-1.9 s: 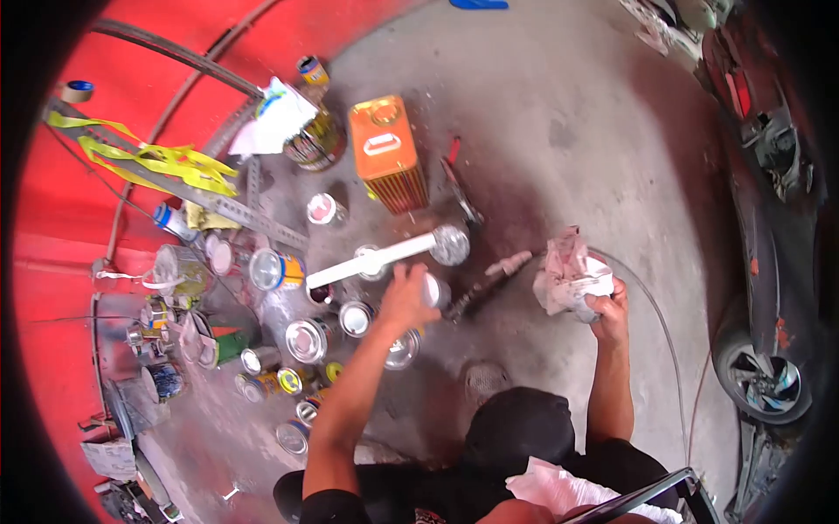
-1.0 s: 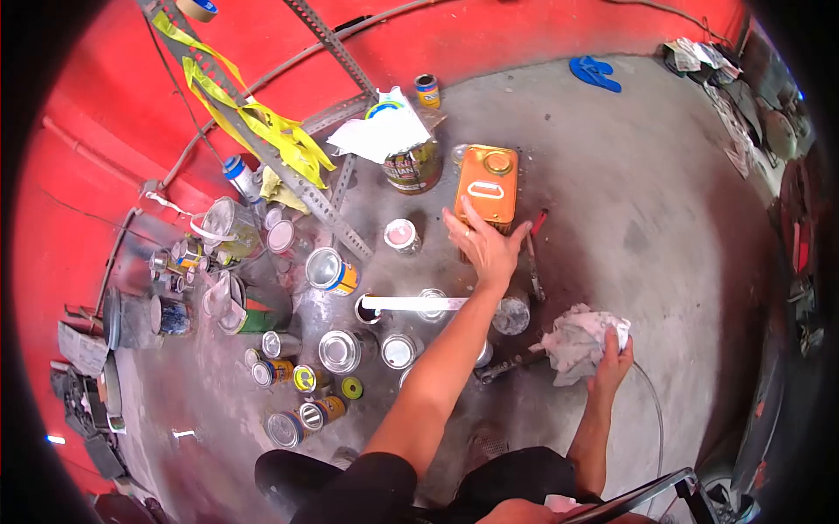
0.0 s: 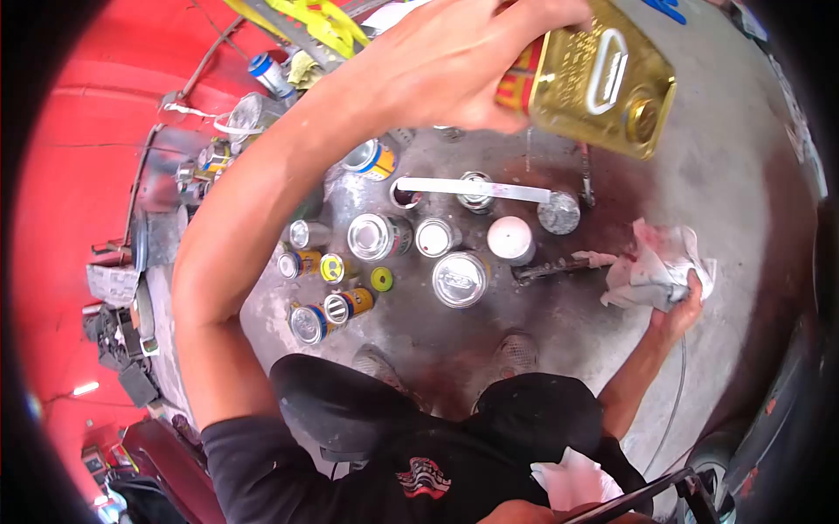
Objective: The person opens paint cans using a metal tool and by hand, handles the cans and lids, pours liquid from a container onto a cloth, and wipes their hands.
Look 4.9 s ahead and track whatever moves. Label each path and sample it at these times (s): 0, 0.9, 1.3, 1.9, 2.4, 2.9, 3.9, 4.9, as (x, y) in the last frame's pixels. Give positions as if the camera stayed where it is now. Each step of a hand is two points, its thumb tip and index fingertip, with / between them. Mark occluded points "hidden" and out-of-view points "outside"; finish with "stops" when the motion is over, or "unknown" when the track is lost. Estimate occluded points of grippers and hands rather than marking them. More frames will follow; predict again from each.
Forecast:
orange rectangular thinner tin: (587, 76) (624, 157) (641, 166) (612, 125) (647, 128) (521, 69) (497, 83) (497, 83)
stained white rag: (655, 267) (658, 237) (627, 243) (608, 252) (662, 232) (679, 273) (161, 187) (160, 225)
left hand: (530, 102)/(579, 4) (569, 168)/(656, 106) (624, 200)/(716, 188) (620, 194)/(704, 231) (632, 151)/(718, 142) (539, 85)/(481, 42) (106, 218)/(195, 112) (133, 191)/(181, 118)
right hand: (691, 272)/(690, 256) (676, 218)/(678, 198) (652, 220)/(638, 200) (620, 237)/(620, 207) (688, 201)/(695, 187) (704, 261)/(716, 257) (187, 206)/(107, 171) (179, 281)/(115, 266)

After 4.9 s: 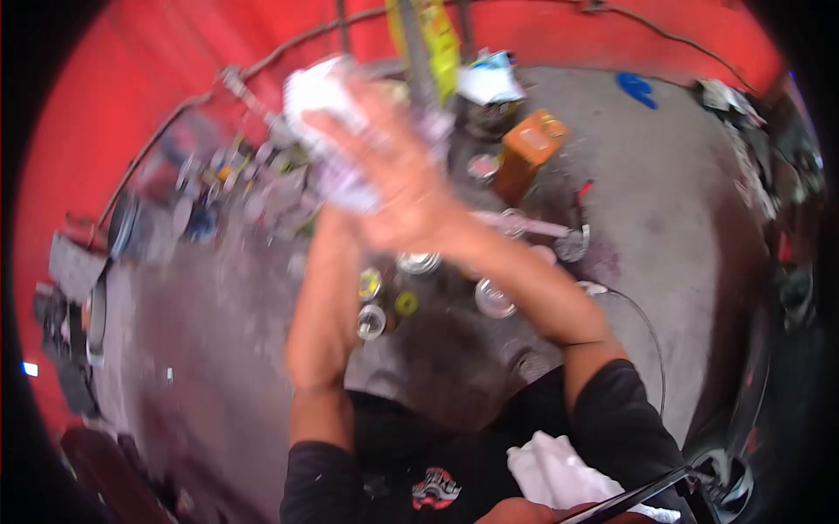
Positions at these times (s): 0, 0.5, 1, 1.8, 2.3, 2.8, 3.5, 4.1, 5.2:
stained white rag: (343, 131) (589, 114) (466, 171) (343, 295) (339, 325) (330, 332) (414, 375) (357, 367) (330, 384)
long white stir stick: (518, 221) (518, 221) (518, 221) (518, 221) (518, 221) (518, 221) (485, 216) (272, 197) (292, 199)
red-handled metal tool: (591, 189) (591, 189) (591, 189) (591, 189) (592, 213) (603, 209) (519, 215) (294, 191) (302, 188)
left hand: (326, 84)/(364, 67) (491, 96)/(520, 95) (441, 133)/(459, 140) (314, 256)/(291, 236) (312, 316)/(292, 299) (293, 321)/(285, 311) (408, 393)/(405, 360) (358, 410)/(368, 375) (319, 365)/(319, 344)
right hand: (350, 191)/(312, 121) (630, 40)/(590, 10) (409, 114)/(409, 98) (591, 202)/(587, 193) (599, 214)/(603, 211) (596, 207)/(602, 207) (529, 219)/(518, 203) (305, 193)/(308, 187) (356, 151)/(351, 139)

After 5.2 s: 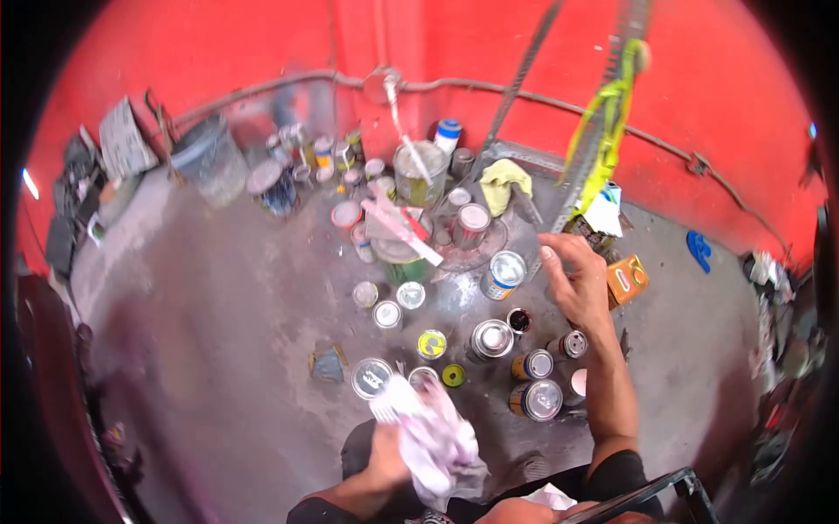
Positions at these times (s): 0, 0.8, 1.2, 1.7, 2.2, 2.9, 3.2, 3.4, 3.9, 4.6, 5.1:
stained white rag: (433, 439) (669, 298) (595, 303) (642, 262) (636, 295) (678, 273) (638, 292) (630, 283) (656, 265) (653, 280) (595, 305)
left hand: (428, 418)/(435, 399) (690, 294)/(689, 262) (604, 175)/(620, 209) (603, 219)/(677, 262) (608, 197)/(671, 194) (601, 182)/(686, 207) (640, 206)/(674, 229) (643, 227)/(655, 236) (548, 179)/(652, 204) (657, 257)/(653, 239) (624, 250)/(623, 237)
right hand: (546, 247)/(542, 232) (715, 255)/(713, 226) (627, 287)/(657, 229) (701, 228)/(680, 221) (670, 251)/(696, 227) (731, 244)/(720, 219) (677, 241)/(687, 216) (684, 230)/(665, 223) (657, 280)/(678, 239) (707, 227)/(694, 215) (649, 241)/(643, 216)

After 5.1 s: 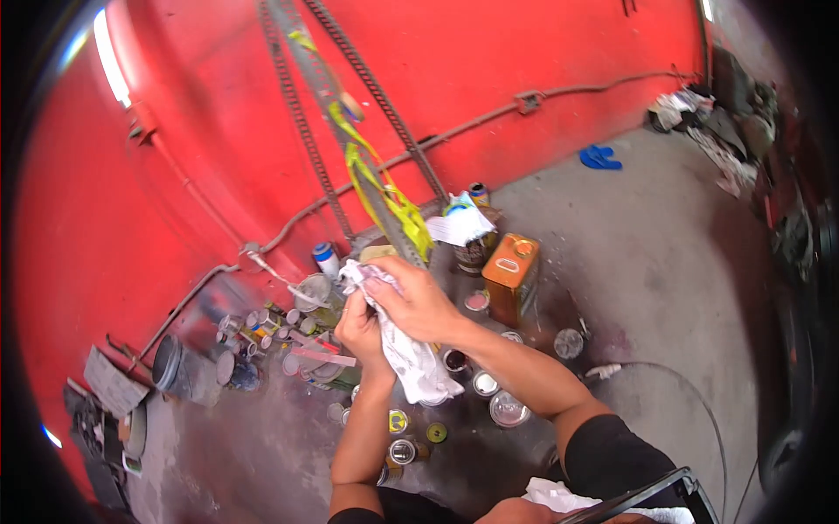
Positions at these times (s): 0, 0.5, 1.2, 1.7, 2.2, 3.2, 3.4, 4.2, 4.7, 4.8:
stained white rag: (404, 338) (468, 275) (428, 322) (488, 278) (527, 216) (508, 267) stops
left hand: (385, 288)/(375, 281) (362, 291)/(417, 254) (409, 290)/(393, 260) (452, 301)/(424, 255) (335, 274)/(349, 292) (349, 481)/(356, 489) outside (386, 440)/(372, 414) (389, 484)/(361, 449) (388, 482)/(359, 446)
right hand: (371, 277)/(367, 259) (454, 201)/(442, 198) (392, 269)/(391, 261) (485, 190)/(479, 196) (545, 181)/(575, 176) (599, 439)/(606, 442) (622, 491)/(627, 493) (534, 418)/(526, 400) (532, 425)/(526, 406) (532, 425)/(526, 406)

